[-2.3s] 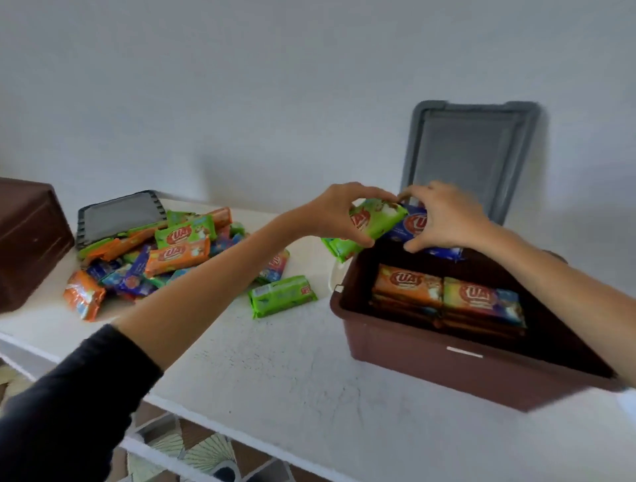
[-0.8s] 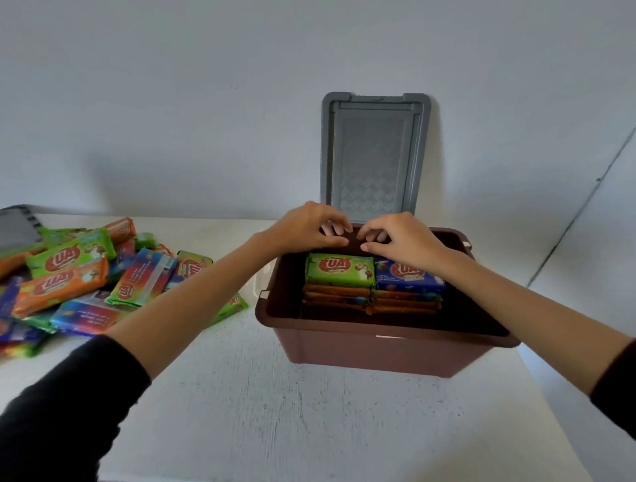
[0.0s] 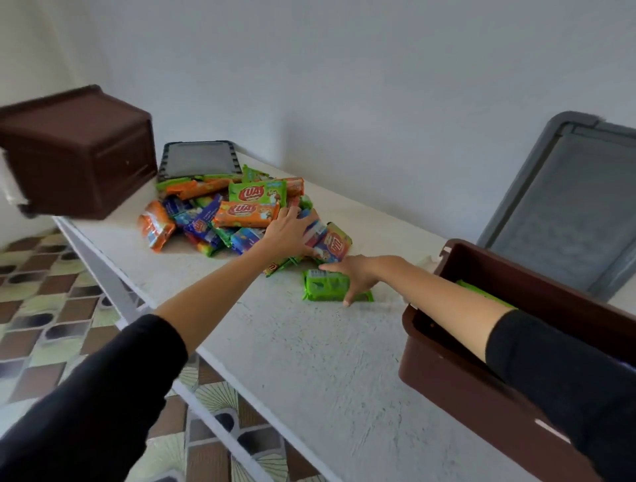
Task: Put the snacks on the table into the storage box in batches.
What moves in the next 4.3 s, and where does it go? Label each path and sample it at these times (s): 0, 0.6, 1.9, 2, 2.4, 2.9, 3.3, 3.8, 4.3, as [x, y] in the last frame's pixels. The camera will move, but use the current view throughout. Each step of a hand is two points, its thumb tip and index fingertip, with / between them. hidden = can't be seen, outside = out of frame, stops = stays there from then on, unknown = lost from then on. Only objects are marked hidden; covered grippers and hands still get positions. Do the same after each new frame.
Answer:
rainbow snack pack: [312, 235] [306, 242] [525, 269] [533, 291] [513, 318] [512, 315] [510, 314] [504, 305] [504, 305]
green snack pack: [336, 286] [338, 297] [614, 311] [621, 338] [591, 363] [593, 358] stops
left hand: [320, 251]/[315, 212] [312, 253]/[319, 220] [517, 295]/[560, 263] [521, 314]/[568, 290] [501, 332]/[551, 321] [518, 338]/[554, 316] [520, 332]/[554, 315] [473, 219]/[478, 220] [307, 234]/[290, 191]
right hand: [341, 305]/[320, 262] [332, 311]/[313, 269] [589, 322]/[592, 260] [600, 352]/[592, 286] [582, 385]/[566, 318] [567, 369]/[571, 316] [560, 364]/[562, 319] [508, 260]/[504, 243] [339, 232]/[339, 214]

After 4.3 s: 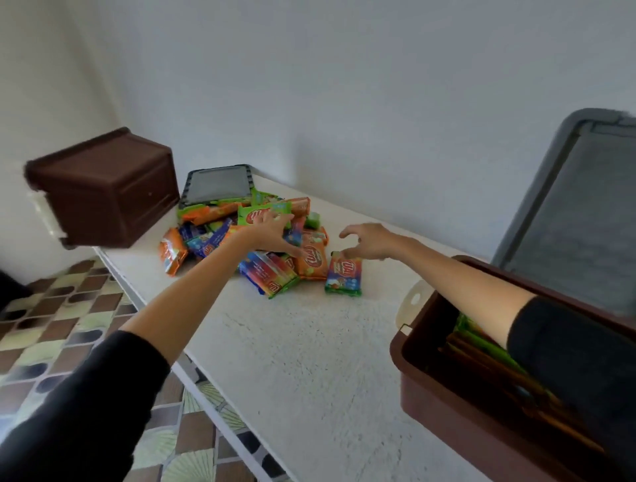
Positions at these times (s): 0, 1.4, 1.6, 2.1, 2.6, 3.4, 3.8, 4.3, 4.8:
orange snack pack: [248, 233] [326, 215] [420, 213] [532, 374] [488, 395] [490, 412] [477, 404] stops
rainbow snack pack: [344, 273] [418, 208] [518, 213] outside outside [597, 479] stops
rainbow snack pack: [268, 272] [268, 272] [268, 272] [268, 272] [268, 272] [268, 272] [268, 272] [268, 272] [270, 289]
left hand: [307, 255]/[292, 213] [349, 221]/[354, 187] [445, 232]/[458, 180] [540, 427]/[585, 368] [506, 436]/[574, 405] [514, 442]/[524, 401] [536, 413]/[541, 389] [323, 259]/[329, 243] [271, 308]/[292, 270]
right hand: [337, 253]/[339, 234] [399, 219]/[401, 180] [493, 229]/[491, 179] [619, 478]/[586, 373] outside/[589, 469] [569, 460]/[554, 432] [557, 435]/[532, 398] [396, 256]/[386, 241] [292, 268]/[301, 234]

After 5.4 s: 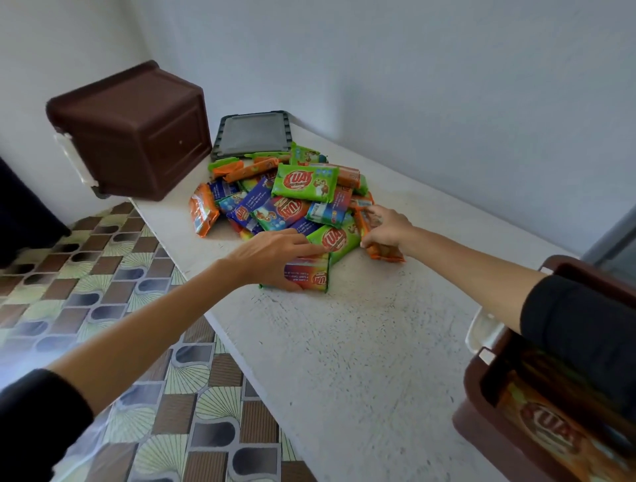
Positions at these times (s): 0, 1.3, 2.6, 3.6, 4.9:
rainbow snack pack: [296, 272] [634, 417] [560, 443] [554, 416] [554, 416]
orange snack pack: [380, 237] outside outside hidden hidden
blue snack pack: [249, 204] [249, 204] [249, 204] [249, 204] [247, 242]
green snack pack: [335, 238] [335, 238] [335, 238] [335, 238] [332, 271]
left hand: [309, 288]/[328, 243] outside outside [271, 210]/[249, 184] [268, 253]/[243, 206]
right hand: [355, 245]/[365, 205] outside outside [322, 256]/[307, 213] [331, 292]/[298, 259]

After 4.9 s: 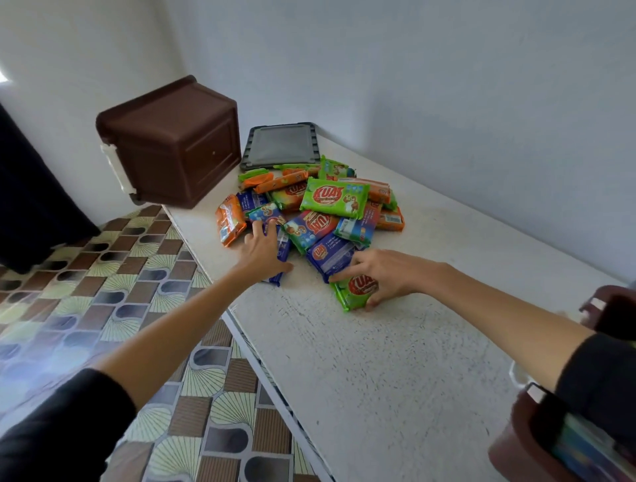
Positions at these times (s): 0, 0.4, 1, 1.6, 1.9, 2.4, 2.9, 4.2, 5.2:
blue snack pack: [275, 253] [260, 253] [499, 241] outside outside outside [627, 472] stops
green snack pack: [360, 286] [384, 269] outside outside outside outside stops
orange snack pack: [280, 181] [280, 181] [280, 181] [280, 181] [280, 181] [280, 181] [280, 181] [283, 180] [355, 156]
green snack pack: [334, 197] [334, 197] [334, 197] [334, 197] [334, 197] [334, 197] [334, 197] [346, 209] [445, 192]
left hand: [295, 265]/[272, 218] [276, 263]/[263, 222] [508, 285]/[570, 213] outside outside outside [594, 273]/[576, 260] [300, 171]/[295, 171] [362, 172]/[383, 136]
right hand: [359, 308]/[326, 272] [364, 287]/[340, 253] [611, 303]/[596, 222] outside outside outside outside [344, 220]/[337, 183] [425, 200]/[426, 151]

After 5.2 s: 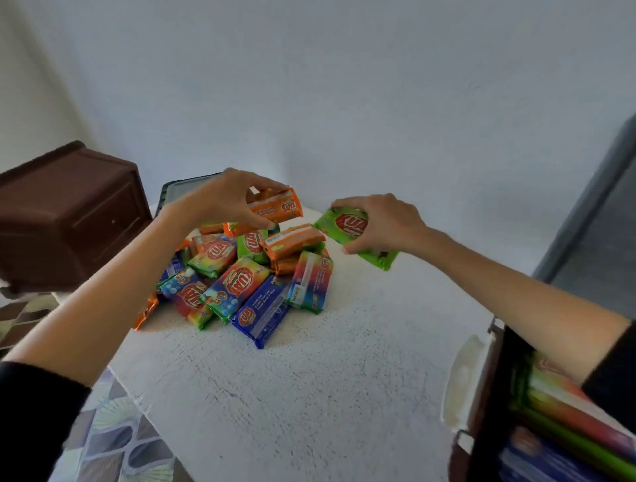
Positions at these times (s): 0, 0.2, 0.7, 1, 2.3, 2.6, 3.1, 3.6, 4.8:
orange snack pack: [264, 212] [360, 226] outside outside outside stops
green snack pack: [358, 235] [464, 254] outside outside outside stops
orange snack pack: [145, 312] [145, 312] [145, 312] [145, 312] [145, 312] [145, 312] [127, 299] [146, 305] outside
rainbow snack pack: [309, 280] [309, 280] [309, 280] [309, 280] [309, 280] [309, 280] [307, 279] [312, 282] outside
left hand: [273, 228]/[288, 189] [369, 252]/[389, 201] outside outside [310, 284]/[318, 264] [210, 312]/[182, 270] [157, 292]/[124, 286] [164, 290]/[130, 285] outside
right hand: [339, 247]/[331, 199] [439, 272]/[427, 207] outside outside [401, 314]/[385, 284] [283, 302]/[287, 253] [290, 294]/[301, 293] [300, 291]/[299, 251] outside

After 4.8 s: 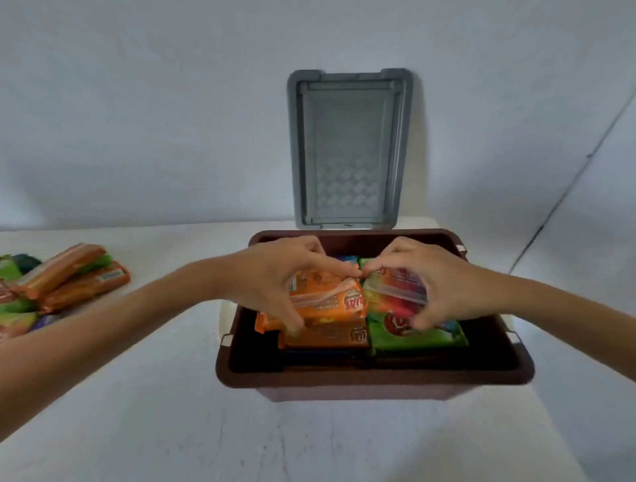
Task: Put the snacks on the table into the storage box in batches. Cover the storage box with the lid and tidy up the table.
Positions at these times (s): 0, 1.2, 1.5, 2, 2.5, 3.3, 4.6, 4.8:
orange snack pack: [313, 301] [323, 322] [323, 322] [323, 322] [323, 322] hidden hidden hidden
rainbow snack pack: [402, 294] [418, 316] [418, 316] [418, 316] [418, 316] hidden hidden hidden
gray storage box lid: [350, 149] [350, 149] [350, 149] [349, 140] [360, 42] [376, 317] [365, 313] [360, 300]
left hand: [316, 327]/[368, 268] [340, 197]/[341, 158] [323, 185]/[306, 136] [320, 177]/[306, 118] [318, 105]/outside [318, 293]/[302, 255] [326, 267]/[307, 229] [311, 272]/[297, 233]
right hand: [395, 330]/[353, 272] [372, 231]/[362, 184] [368, 192]/[378, 131] [381, 183]/[387, 119] [394, 121]/[417, 8] [414, 313]/[411, 256] [398, 300]/[421, 250] [394, 289]/[405, 234]

